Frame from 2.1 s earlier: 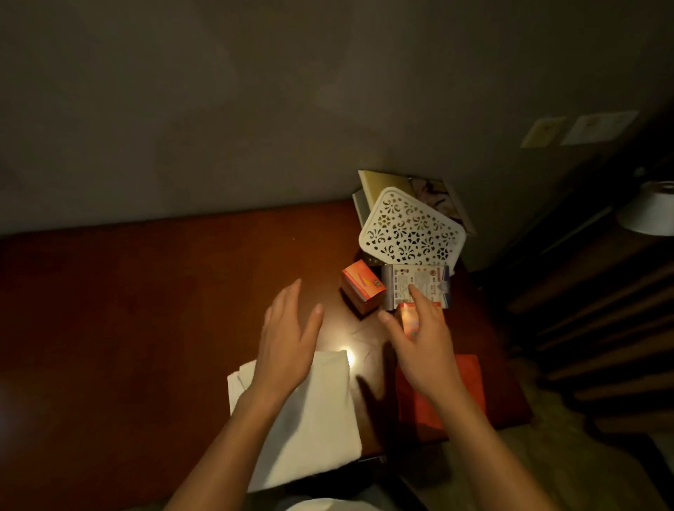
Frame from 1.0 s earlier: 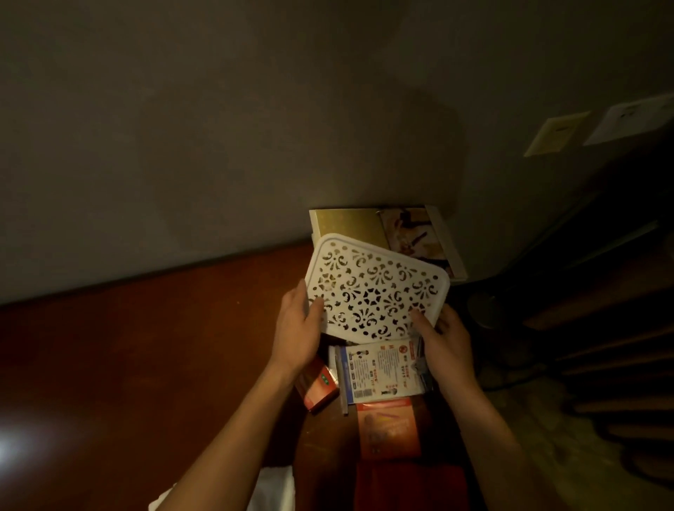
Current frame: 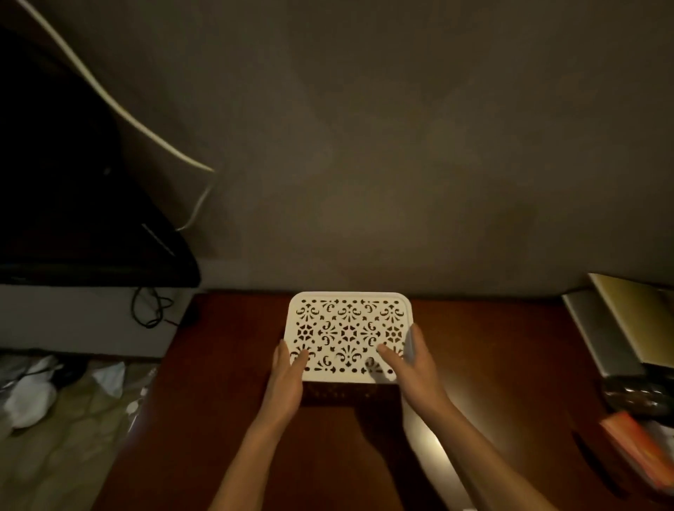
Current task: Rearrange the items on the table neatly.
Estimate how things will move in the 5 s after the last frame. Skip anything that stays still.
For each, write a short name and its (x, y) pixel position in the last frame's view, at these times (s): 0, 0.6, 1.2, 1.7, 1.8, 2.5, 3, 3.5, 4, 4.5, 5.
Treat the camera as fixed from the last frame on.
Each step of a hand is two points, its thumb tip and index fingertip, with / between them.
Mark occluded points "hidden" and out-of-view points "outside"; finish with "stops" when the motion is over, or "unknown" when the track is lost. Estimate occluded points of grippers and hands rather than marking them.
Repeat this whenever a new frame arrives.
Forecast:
white perforated tray: (348, 336) (250, 326) (248, 326) (242, 324) (236, 321) stops
cream and gold display stand with photo: (638, 321) (638, 321) (638, 321) (638, 321) (638, 321) (638, 321) (638, 321) (638, 321) (665, 334) outside (585, 309)
left hand: (304, 344)/(288, 331) (201, 329)/(202, 323) (201, 327)/(189, 321) (214, 326)/(196, 308) (218, 322)/(199, 304) (451, 342)/(429, 301) outside/(649, 331) outside/(643, 308) outside/(635, 304) outside/(623, 294) (577, 381)/(517, 342)
right hand: (377, 347)/(390, 320) (249, 329)/(265, 308) (241, 335)/(276, 304) (247, 333)/(279, 303) (254, 331)/(284, 299) (486, 357)/(508, 310) outside outside outside outside outside

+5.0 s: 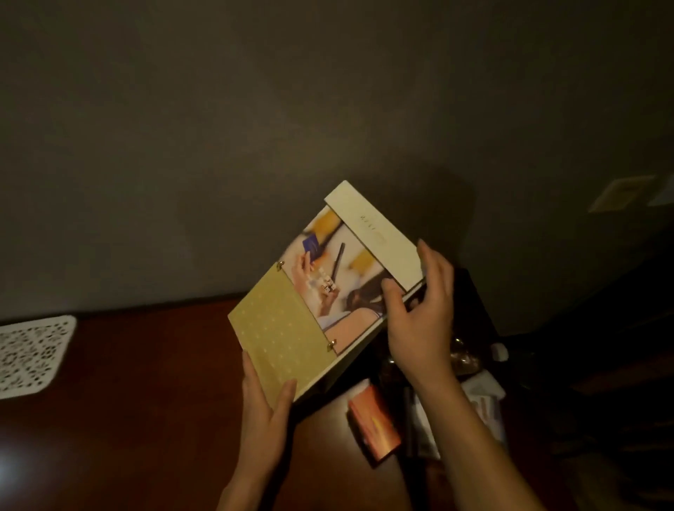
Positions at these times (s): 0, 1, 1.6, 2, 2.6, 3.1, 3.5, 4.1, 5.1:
cream and gold display stand with photo: (322, 293) (65, 304) (72, 298) (49, 304) (45, 298) (56, 286) (56, 286) (81, 291) (110, 299)
left hand: (295, 372)/(246, 341) (108, 385)/(58, 385) (85, 362)/(53, 365) outside (7, 304)/outside (77, 369)/(57, 337) (67, 354)/(30, 324) (57, 341)/(12, 311) (53, 369)/(44, 337)
right hand: (390, 279)/(420, 240) (11, 228)/(32, 252) (29, 223)/(41, 241) (20, 258)/(81, 255) (14, 290)/(51, 262) (130, 371)/(166, 323) (73, 369)/(121, 304) (79, 352)/(113, 311) (85, 375)/(124, 330)

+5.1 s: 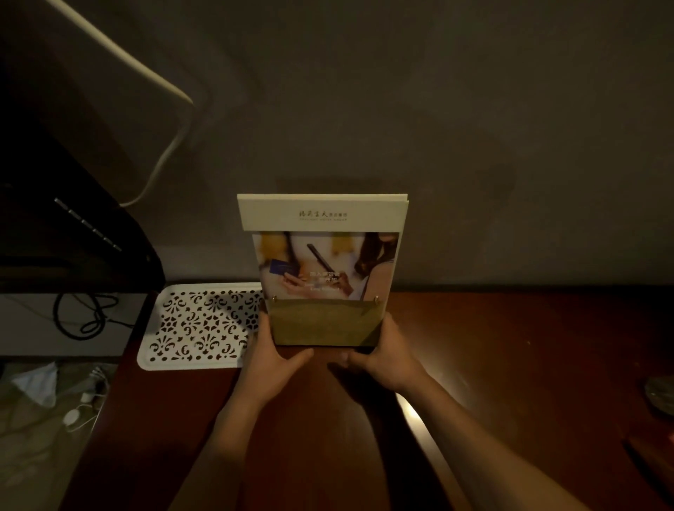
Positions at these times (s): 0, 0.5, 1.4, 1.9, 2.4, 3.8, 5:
cream and gold display stand with photo: (324, 273) (322, 286) (338, 298) stops
small orange pack: outside outside outside outside outside (656, 499) (300, 489)
small orange pack: outside outside outside outside outside outside (353, 485)
left hand: (316, 349)/(277, 307) (317, 369)/(266, 316) (518, 445)/(481, 363) outside outside outside (305, 504)/(314, 441)
right hand: (341, 359)/(363, 312) (345, 380)/(363, 327) (555, 465)/(578, 383) outside outside outside (335, 509)/(330, 440)

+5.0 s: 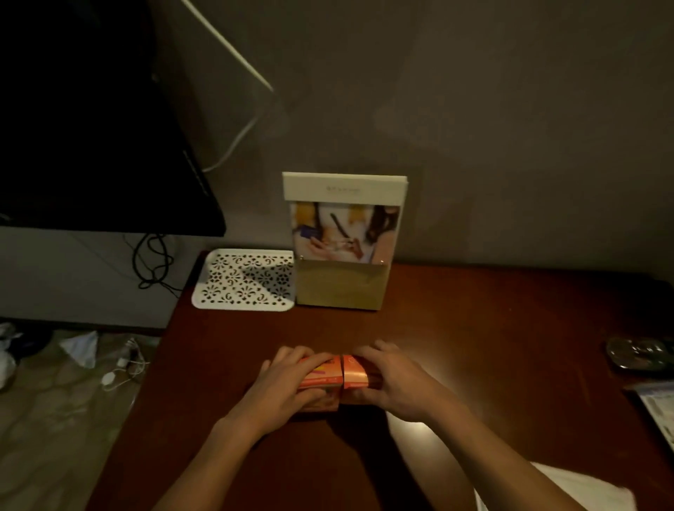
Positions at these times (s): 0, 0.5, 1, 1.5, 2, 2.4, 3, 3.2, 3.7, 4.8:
small orange pack: (320, 376) (222, 310) (232, 262) (239, 251) (232, 252) stops
small orange pack: (359, 375) (253, 309) (254, 260) (262, 252) (269, 253) stops
acrylic sign holder with printed card: (660, 413) (660, 413) (660, 413) (660, 413) (660, 413) (660, 413) (660, 413) (660, 413) (667, 427) (450, 373)
left hand: (324, 382)/(332, 342) (227, 320)/(234, 287) (231, 270)/(240, 245) (235, 252)/(240, 248) (244, 306)/(242, 273) (376, 353)/(377, 310) (659, 436)/(653, 387) outside (670, 413)/(658, 386) (439, 365)/(446, 360)
right hand: (346, 385)/(343, 344) (247, 317)/(247, 287) (246, 271)/(247, 248) (254, 259)/(258, 233) (261, 317)/(264, 280) (414, 367)/(431, 325) outside outside outside (490, 365)/(491, 368)

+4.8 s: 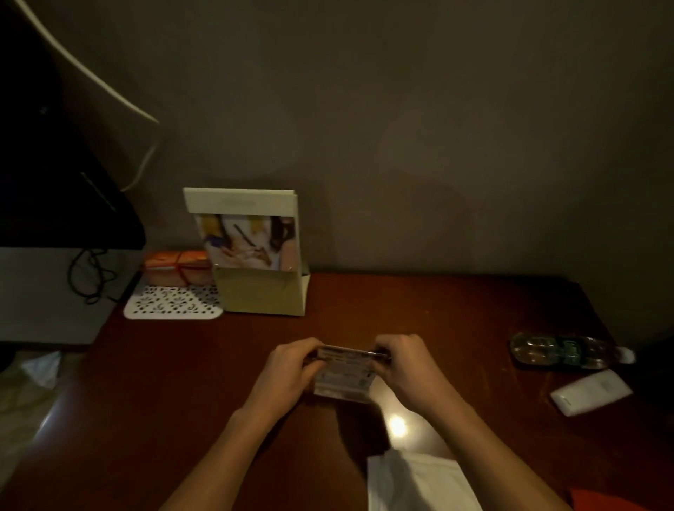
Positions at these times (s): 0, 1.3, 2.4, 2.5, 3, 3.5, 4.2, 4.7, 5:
acrylic sign holder with printed card: (347, 371) (346, 280) (333, 277) stops
water bottle with green label: (569, 351) (569, 351) (569, 351) (569, 351) (569, 351) (577, 349) (527, 331) (379, 342) (272, 335)
white remote control: (591, 392) (591, 392) (591, 392) (591, 392) (591, 392) (586, 392) (574, 392) (419, 380) (324, 375)
left hand: (321, 360)/(326, 355) (347, 252)/(338, 249) (354, 286)/(341, 254) (373, 296)/(361, 262) (527, 361)/(516, 319) (587, 364)/(582, 326) (533, 356)/(523, 322) (396, 366)/(383, 328) (286, 358)/(268, 325)
right hand: (364, 359)/(362, 361) (351, 274)/(342, 266) (362, 308)/(378, 280) (383, 321)/(400, 291) (547, 383)/(568, 351) (580, 372)/(622, 375) (550, 386)/(590, 389) (409, 378)/(407, 371) (300, 364)/(301, 360)

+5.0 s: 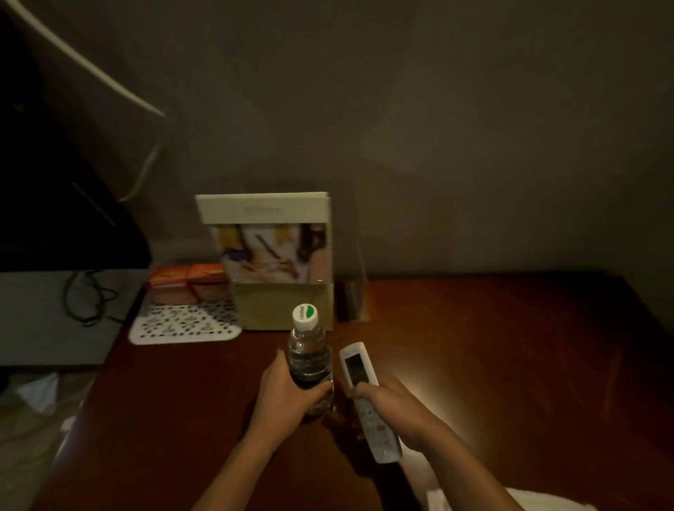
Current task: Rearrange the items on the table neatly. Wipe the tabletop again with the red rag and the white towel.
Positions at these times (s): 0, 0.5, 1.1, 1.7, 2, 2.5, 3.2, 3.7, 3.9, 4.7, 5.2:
water bottle with green label: (310, 361) (151, 348) (193, 288) (205, 284) (199, 294) stops
white remote control: (370, 402) (246, 389) (240, 383) (243, 371) (229, 369) (200, 372) (169, 321) stops
left hand: (328, 387)/(305, 350) (178, 371)/(152, 337) (210, 314)/(189, 297) (221, 307)/(204, 284) (212, 315)/(200, 305) (176, 335)/(179, 327) (136, 319)/(136, 318) (165, 361)/(162, 333) (187, 381)/(194, 344) (526, 495)/(483, 419) outside
right hand: (345, 394)/(343, 387) (209, 400)/(226, 375) (207, 389)/(225, 359) (214, 374)/(232, 343) (198, 375)/(213, 335) (171, 380)/(179, 341) (175, 374)/(201, 318) (202, 377)/(220, 337) (227, 381)/(250, 342) (578, 497)/(598, 437) outside

